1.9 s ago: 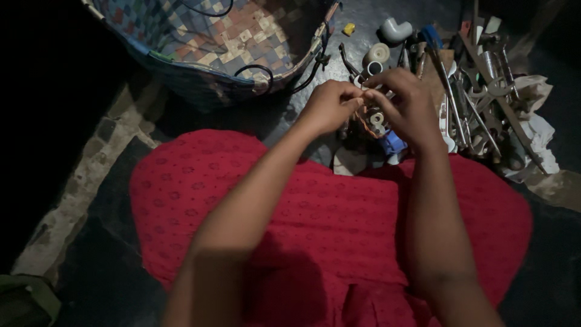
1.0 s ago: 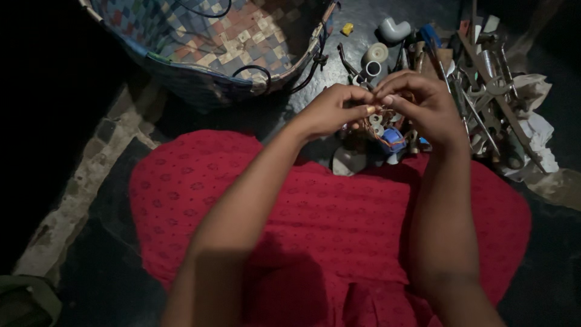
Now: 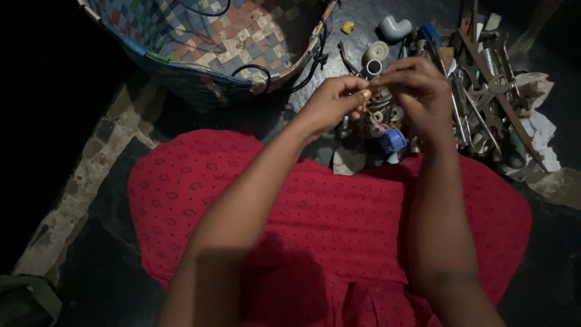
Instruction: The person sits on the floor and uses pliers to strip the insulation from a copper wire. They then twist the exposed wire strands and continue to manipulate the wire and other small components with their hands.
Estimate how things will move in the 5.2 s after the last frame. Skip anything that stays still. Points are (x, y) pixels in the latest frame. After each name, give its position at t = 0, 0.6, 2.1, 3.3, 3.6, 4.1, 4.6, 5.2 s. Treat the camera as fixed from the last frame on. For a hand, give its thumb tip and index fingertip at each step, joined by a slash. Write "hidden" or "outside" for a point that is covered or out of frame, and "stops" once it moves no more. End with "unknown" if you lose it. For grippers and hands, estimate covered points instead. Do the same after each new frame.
orange twisted copper wire: (377, 109) (374, 89) (364, 93) (370, 92) (369, 93) (365, 97) (369, 91) (401, 79)
left hand: (368, 95)/(374, 91) (364, 88)/(370, 82) (365, 86)/(365, 87) (363, 96)/(368, 76) (363, 92)/(366, 79) (363, 91)/(365, 83) (365, 91)/(362, 89) (375, 102)/(368, 101)
right hand: (390, 86)/(382, 82) (369, 94)/(369, 77) (365, 81)/(368, 80) (380, 74)/(382, 70) (376, 73)/(378, 70) (372, 80)/(374, 82) (377, 76)/(378, 74) (421, 61)/(419, 64)

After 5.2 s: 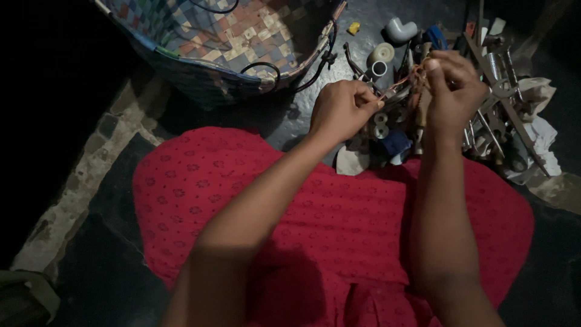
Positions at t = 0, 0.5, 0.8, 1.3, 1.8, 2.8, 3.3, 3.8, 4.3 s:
orange twisted copper wire: (409, 82) (384, 92) (369, 90) (370, 93) (373, 86) (387, 95) (372, 90) (368, 92) (367, 92)
left hand: (381, 104)/(375, 103) (374, 144)/(376, 111) (387, 112)/(374, 57) (389, 101)/(390, 79) (385, 102)/(374, 82) (383, 118)/(388, 95) (369, 106)/(372, 85) (364, 103)/(364, 74) (361, 104)/(357, 76)
right hand: (429, 64)/(427, 67) (393, 75)/(394, 70) (374, 87)/(375, 82) (375, 94)/(375, 88) (384, 85)/(385, 82) (413, 74)/(413, 77) (428, 69)/(436, 57) (379, 94)/(368, 73) (374, 99)/(371, 82)

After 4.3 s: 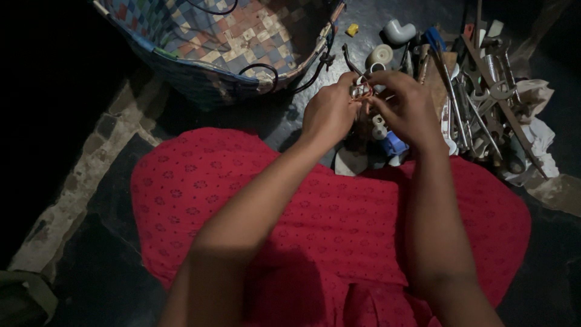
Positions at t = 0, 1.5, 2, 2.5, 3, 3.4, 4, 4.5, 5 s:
orange twisted copper wire: (364, 93) (362, 87) (361, 89) (356, 96) (356, 94) (369, 93) (383, 90) (361, 83) (369, 74)
left hand: (358, 104)/(354, 77) (353, 90)/(359, 83) (350, 88)/(358, 75) (348, 103)/(346, 106) (344, 97)/(342, 97) (358, 96)/(359, 95) (372, 98)/(369, 100) (347, 81)/(342, 86) (354, 77)/(356, 74)
right hand: (371, 100)/(368, 82) (367, 101)/(369, 100) (364, 108)/(366, 97) (369, 96)/(367, 92) (364, 100)/(364, 94) (386, 86)/(386, 85) (397, 72)/(418, 57) (374, 98)/(372, 93) (374, 84)/(371, 84)

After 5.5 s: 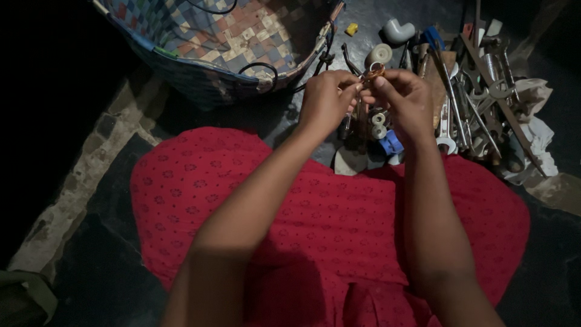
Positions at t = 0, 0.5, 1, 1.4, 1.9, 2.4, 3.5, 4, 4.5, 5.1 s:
orange twisted copper wire: (370, 75) (372, 72) (375, 76) (363, 69) (360, 70) (352, 69) (355, 68) (355, 69) (354, 68) (352, 64)
left hand: (359, 86)/(360, 83) (358, 83)/(357, 79) (371, 94)/(363, 91) (361, 87)/(351, 82) (358, 88)/(349, 84) (350, 86)/(343, 85) (353, 87)/(347, 84) (356, 87)/(349, 87) (354, 85)/(350, 84) (355, 83)/(347, 79)
right hand: (378, 79)/(374, 76) (374, 82)/(371, 77) (369, 90)/(370, 75) (357, 92)/(354, 78) (349, 106)/(360, 71) (344, 105)/(348, 83) (349, 104)/(353, 77) (350, 109)/(352, 85) (353, 104)/(357, 87) (357, 97)/(355, 88)

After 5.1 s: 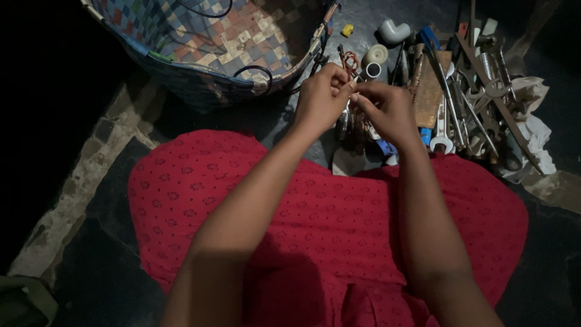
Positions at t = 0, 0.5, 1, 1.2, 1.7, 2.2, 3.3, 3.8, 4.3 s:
orange twisted copper wire: (350, 65) (362, 73) (357, 88) (348, 87) (338, 90) hidden (317, 95) stops
left hand: (353, 84)/(344, 80) (343, 88)/(346, 77) (356, 96)/(346, 84) (347, 92)/(344, 87) (328, 94)/(329, 87) (327, 105)/(325, 98) (333, 131)/(329, 109) stops
right hand: (354, 98)/(352, 90) (348, 107)/(355, 96) (340, 130)/(346, 107) (354, 122)/(350, 105) (355, 132)/(342, 110) (344, 127)/(340, 105) (341, 130)/(335, 108) stops

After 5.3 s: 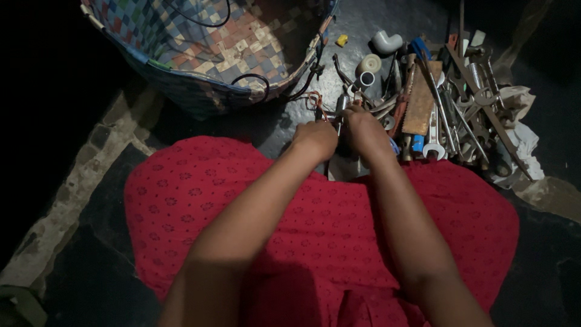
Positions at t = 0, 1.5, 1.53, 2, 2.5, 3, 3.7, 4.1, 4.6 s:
orange twisted copper wire: (313, 101) (302, 110) (301, 112) (298, 114) (299, 113) hidden hidden hidden hidden
left hand: (325, 142)/(325, 140) (310, 141)/(304, 135) (309, 144)/(303, 137) (313, 145)/(310, 142) (314, 142)/(312, 140) (328, 92)/(325, 103) (308, 113)/(309, 112) (307, 117)/(310, 116) (309, 118)/(310, 116)
right hand: (347, 127)/(341, 115) (344, 123)/(348, 113) (346, 123)/(349, 113) (353, 112)/(356, 109) (348, 113)/(349, 114) (339, 106)/(336, 108) (376, 98)/(379, 93) (363, 106)/(367, 101) (353, 107)/(363, 102)

